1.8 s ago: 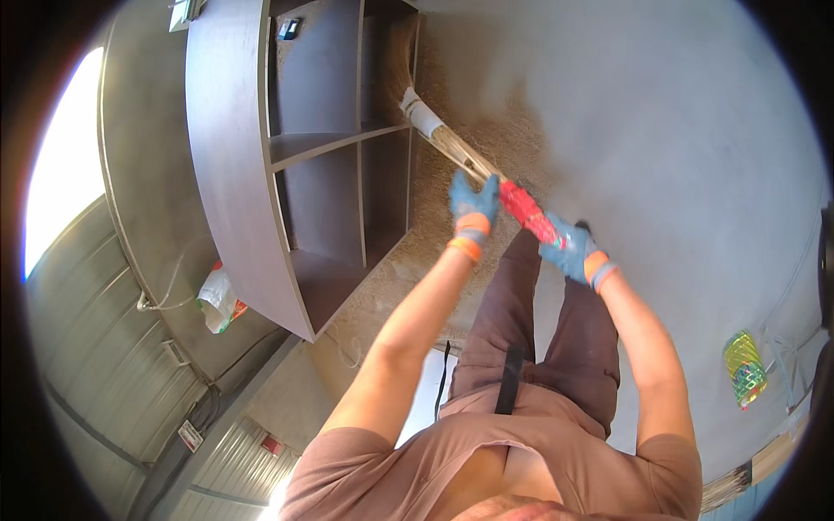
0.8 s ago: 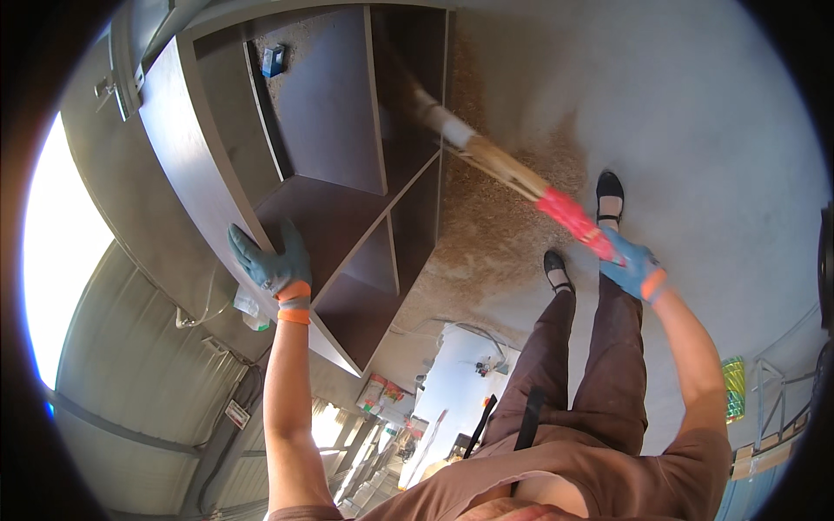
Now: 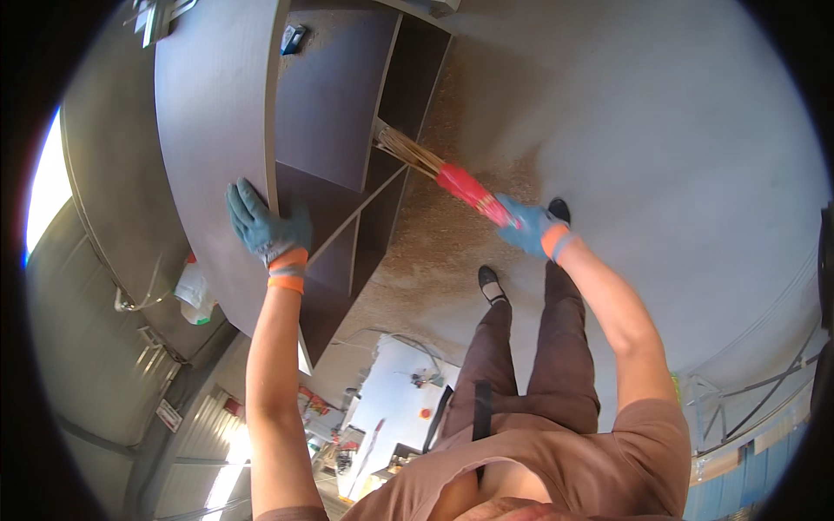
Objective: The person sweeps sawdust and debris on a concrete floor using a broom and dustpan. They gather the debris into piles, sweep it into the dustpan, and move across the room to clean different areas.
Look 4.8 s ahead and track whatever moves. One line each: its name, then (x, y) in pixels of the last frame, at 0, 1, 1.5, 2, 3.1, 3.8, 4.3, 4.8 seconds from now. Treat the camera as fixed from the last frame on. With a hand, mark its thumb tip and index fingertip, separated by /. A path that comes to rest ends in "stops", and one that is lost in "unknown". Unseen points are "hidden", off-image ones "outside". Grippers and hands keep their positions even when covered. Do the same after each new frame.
straw broom with red-wrapped handle: (414, 154) (497, 163) (442, 283) (402, 350) (456, 389) (519, 238) (454, 296) (419, 345)
left hand: (291, 194)/(244, 179) (304, 183)/(259, 169) (341, 237)/(291, 229) (416, 352)/(401, 350) (429, 372)/(423, 365) (307, 309)/(271, 306) (319, 325)/(278, 313) (314, 315)/(283, 304)
right hand: (501, 229)/(498, 208) (501, 246)/(503, 251) (471, 368)/(476, 366) (463, 395)/(466, 393) (514, 432)/(501, 404) (522, 287)/(527, 264) (469, 345)/(476, 313) (434, 380)/(434, 355)

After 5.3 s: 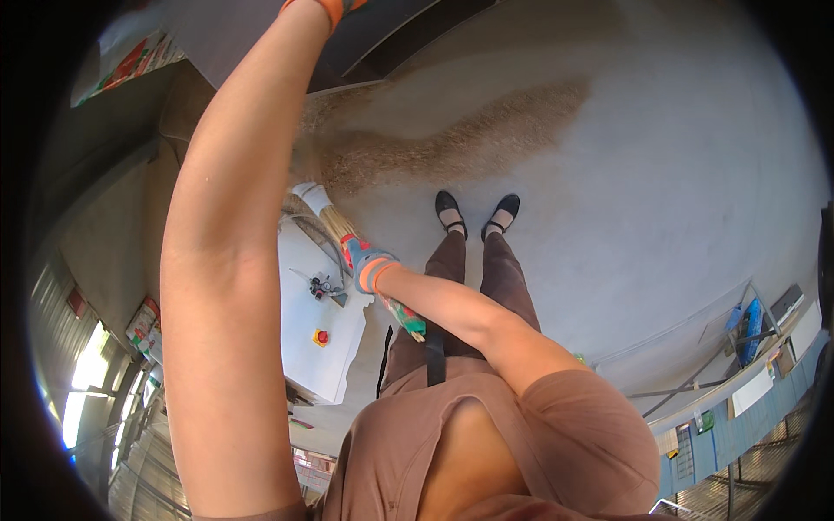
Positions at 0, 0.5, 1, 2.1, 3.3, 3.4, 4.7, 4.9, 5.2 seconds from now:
straw broom with red-wrapped handle: (334, 223) (461, 188) (633, 160) (319, 229) (544, 131) (534, 133) (488, 257) (565, 246) (611, 226)
right hand: (354, 270)/(364, 258) (510, 263)/(499, 229) (622, 219)/(635, 189) (332, 284)/(336, 256) (525, 175)/(533, 179) (515, 174)/(523, 180) (477, 327)/(494, 296) (541, 304)/(561, 281) (582, 255)/(594, 240)

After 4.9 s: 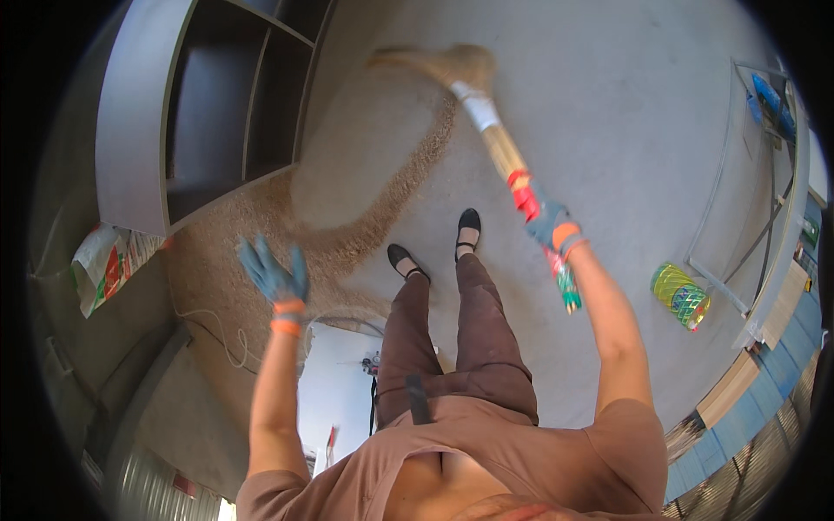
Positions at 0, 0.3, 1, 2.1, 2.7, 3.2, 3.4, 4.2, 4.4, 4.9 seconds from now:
straw broom with red-wrapped handle: (502, 148) (538, 98) (393, 286) (569, 232) (438, 320) (514, 252) (584, 194) (536, 13) outside outside
left hand: (297, 250)/(261, 235) (389, 376)/(363, 364) (396, 367)/(377, 358) (405, 387)/(398, 383) (422, 372)/(405, 366) (401, 349)/(384, 349) (396, 320)/(379, 320) (445, 196)/(419, 205) (466, 164)/(438, 171) (480, 186)/(458, 203)
right hand: (533, 222)/(535, 183) (540, 147)/(543, 126) (408, 343)/(401, 322) (562, 279)/(567, 256) (452, 363)/(447, 355) (541, 315)/(530, 282) (585, 256)/(583, 231) (509, 21)/(511, 26) (487, 20)/(488, 22) outside

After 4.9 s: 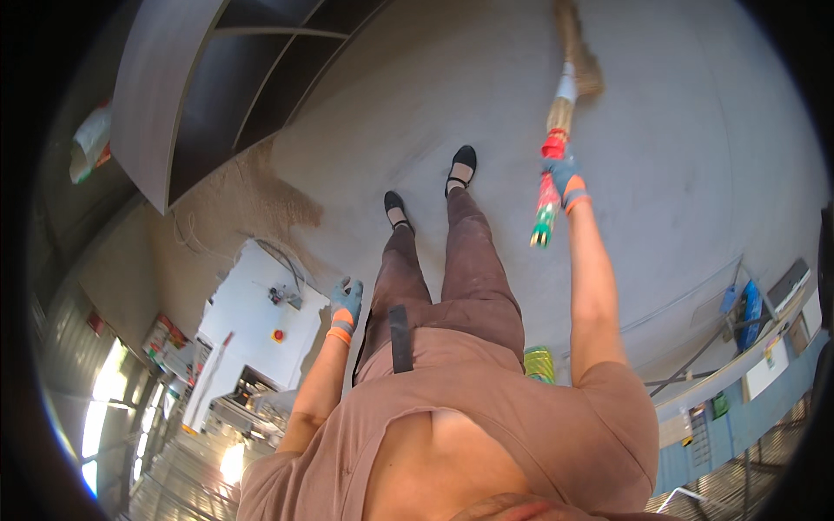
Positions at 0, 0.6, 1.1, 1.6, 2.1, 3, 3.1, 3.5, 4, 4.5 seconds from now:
straw broom with red-wrapped handle: (560, 115) (384, 213) (280, 289) (286, 342) (320, 344) (268, 265) (258, 258) (228, 239) (184, 227) (232, 261)
left hand: (359, 282)/(348, 277) (358, 308)/(353, 303) (348, 351)/(351, 348) (313, 328)/(322, 322) (329, 326)/(331, 321) (275, 244)/(284, 245) (264, 237)/(274, 239) (235, 223)/(242, 223) (196, 212)/(203, 214) (229, 241)/(235, 242)
right hand: (542, 164)/(551, 147) (381, 255)/(386, 238) (308, 308)/(307, 298) (297, 347)/(303, 342) (307, 347)/(313, 342) (251, 270)/(258, 259) (242, 264)/(250, 250) (223, 250)/(229, 237) (190, 248)/(192, 235) (207, 267)/(215, 250)

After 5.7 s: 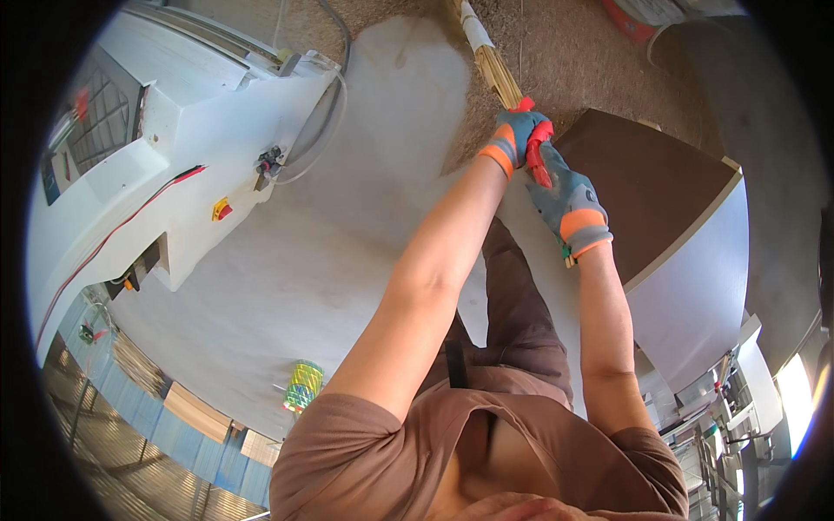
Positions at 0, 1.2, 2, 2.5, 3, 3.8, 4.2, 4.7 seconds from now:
straw broom with red-wrapped handle: (496, 74) (557, 178) (453, 186) (436, 229) (480, 305) (566, 124) (610, 63) (612, 46)
left hand: (541, 121)/(542, 124) (576, 218)/(573, 225) (480, 224)/(476, 213) (454, 245)/(447, 244) (472, 299)/(468, 302) (558, 152)/(549, 152) (600, 81)/(600, 86) (581, 67)/(576, 89)
right hand: (534, 190)/(542, 152) (569, 287)/(580, 257) (445, 349)/(471, 313) (412, 364)/(440, 334) (446, 390)/(446, 375) (564, 129)/(557, 134) (592, 62)/(588, 73) (573, 98)/(591, 89)

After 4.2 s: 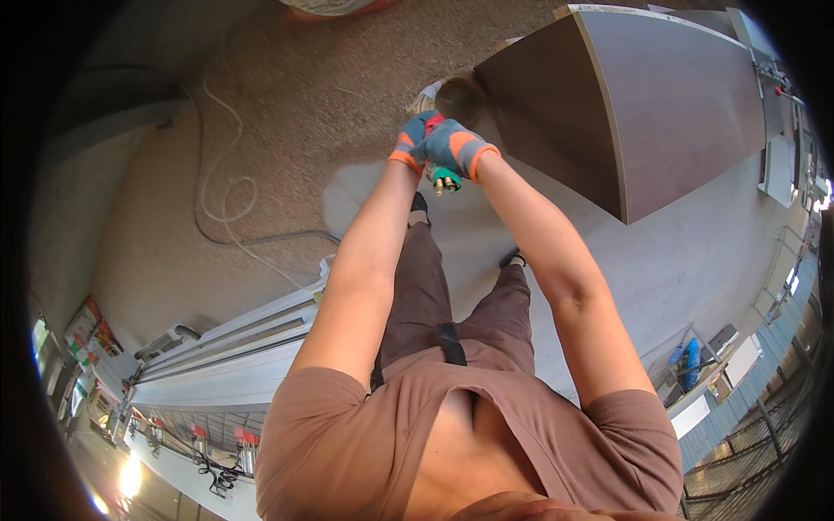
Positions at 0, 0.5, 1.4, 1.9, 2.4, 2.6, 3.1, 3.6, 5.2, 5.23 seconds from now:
straw broom with red-wrapped handle: (427, 111) (410, 132) (561, 381) (554, 314) (684, 270) (719, 303) (710, 341) (680, 335) (650, 357) (650, 358)
left hand: (444, 115)/(448, 115) (425, 156)/(442, 166) (345, 233)/(384, 195) (451, 214)/(481, 200) (676, 193)/(660, 193) (725, 274)/(717, 266) (710, 342)/(704, 337) (712, 280)/(710, 277) (678, 357)/(679, 354) (673, 362)/(673, 358)
right hand: (422, 157)/(431, 151) (443, 229)/(443, 197) (566, 424)/(554, 376) (624, 386)/(616, 356) (663, 349)/(692, 314) (670, 366)/(702, 343) (686, 373)/(693, 356) (668, 349)/(662, 347) (662, 348)/(663, 346) (660, 350)/(661, 350)

